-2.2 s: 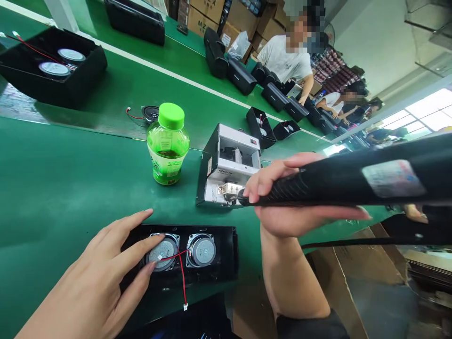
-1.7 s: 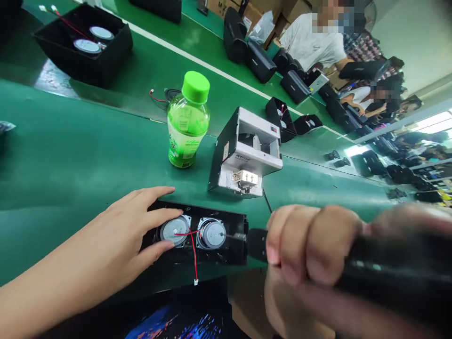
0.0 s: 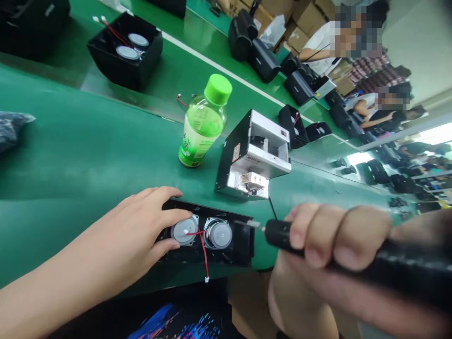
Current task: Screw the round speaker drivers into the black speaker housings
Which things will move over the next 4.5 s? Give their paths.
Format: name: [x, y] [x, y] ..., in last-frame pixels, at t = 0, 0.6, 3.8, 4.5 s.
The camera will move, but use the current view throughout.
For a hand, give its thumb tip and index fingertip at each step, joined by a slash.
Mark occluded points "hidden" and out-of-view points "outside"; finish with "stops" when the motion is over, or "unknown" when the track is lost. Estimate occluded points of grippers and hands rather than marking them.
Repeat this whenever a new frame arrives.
black electric screwdriver: [374, 259] [383, 157] [339, 281] [271, 257]
right hand: outside outside/[339, 133] [302, 313]/[355, 274] [280, 221]/[249, 245]

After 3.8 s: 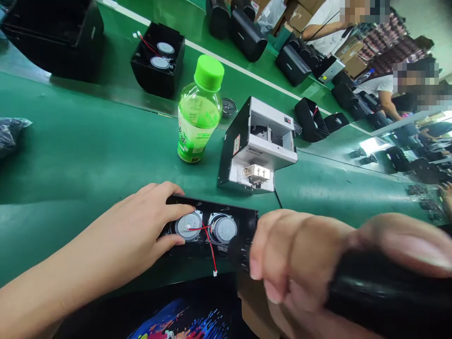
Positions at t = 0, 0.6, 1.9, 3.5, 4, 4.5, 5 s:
black electric screwdriver: [360, 287] [275, 258] hidden [302, 171] [305, 159] [308, 148] [450, 137]
black speaker housing with two drivers: [206, 231] [208, 228] [214, 233] [228, 228] stops
left hand: [177, 230]/[195, 215] [178, 234]/[193, 222] [180, 234]/[194, 223] [208, 256]/[208, 182] [208, 255]/[209, 183] [204, 251]/[206, 186] [198, 246]/[200, 185]

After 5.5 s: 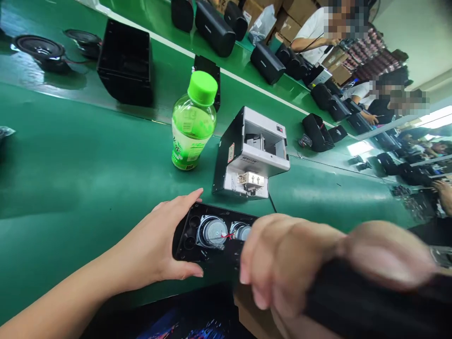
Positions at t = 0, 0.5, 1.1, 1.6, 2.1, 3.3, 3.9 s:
black electric screwdriver: [349, 212] [263, 275] [272, 280] [323, 302] [336, 287] hidden [284, 289]
left hand: [201, 269]/[199, 190] [206, 268]/[204, 190] [206, 286]/[207, 195] [196, 242]/[205, 245] [194, 241]/[206, 247] [195, 259]/[209, 219] [190, 256]/[203, 199]

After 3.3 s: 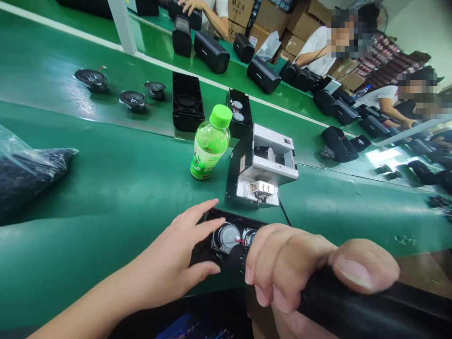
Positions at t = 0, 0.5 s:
black electric screwdriver: [339, 297] [288, 267]
left hand: [211, 263]/[223, 225] [205, 261]/[218, 206]
right hand: [355, 284]/[332, 288] [299, 252]/[271, 249]

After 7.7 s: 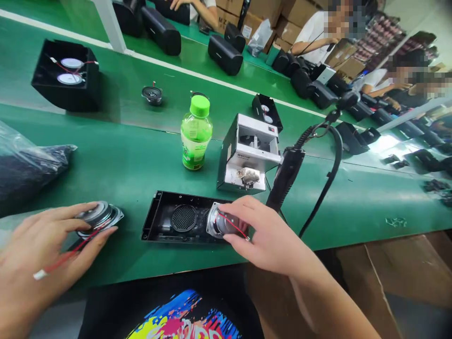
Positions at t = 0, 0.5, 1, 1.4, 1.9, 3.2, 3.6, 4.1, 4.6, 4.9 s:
black electric screwdriver: [285, 179] [285, 179] [285, 179] [285, 179] [285, 179] [288, 179] [349, 146] [361, 153] [376, 143] [370, 155]
round speaker driver with red wire: hidden hidden hidden [180, 222] [186, 215] [189, 213] hidden hidden hidden hidden
right hand: [230, 235]/[217, 214] [223, 231]/[209, 216] [217, 233]/[209, 217] [213, 236]/[208, 216] [215, 234]/[207, 215] [278, 178]/[282, 162] [401, 125]/[336, 116] unknown

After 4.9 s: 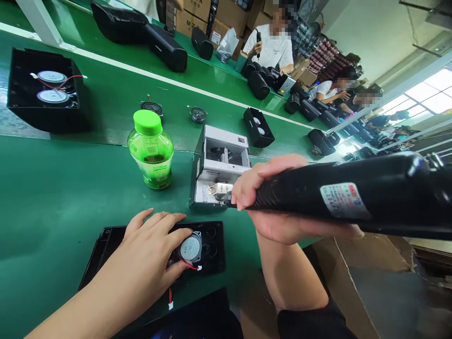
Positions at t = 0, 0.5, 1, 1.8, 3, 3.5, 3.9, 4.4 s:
black electric screwdriver: [332, 193] [340, 179] [313, 178] [305, 168] [325, 168] [309, 149] [323, 194] [323, 163]
right hand: [360, 225]/[263, 170] [394, 174]/[297, 161] [418, 194]/[274, 164] [412, 152]/[265, 157] unknown

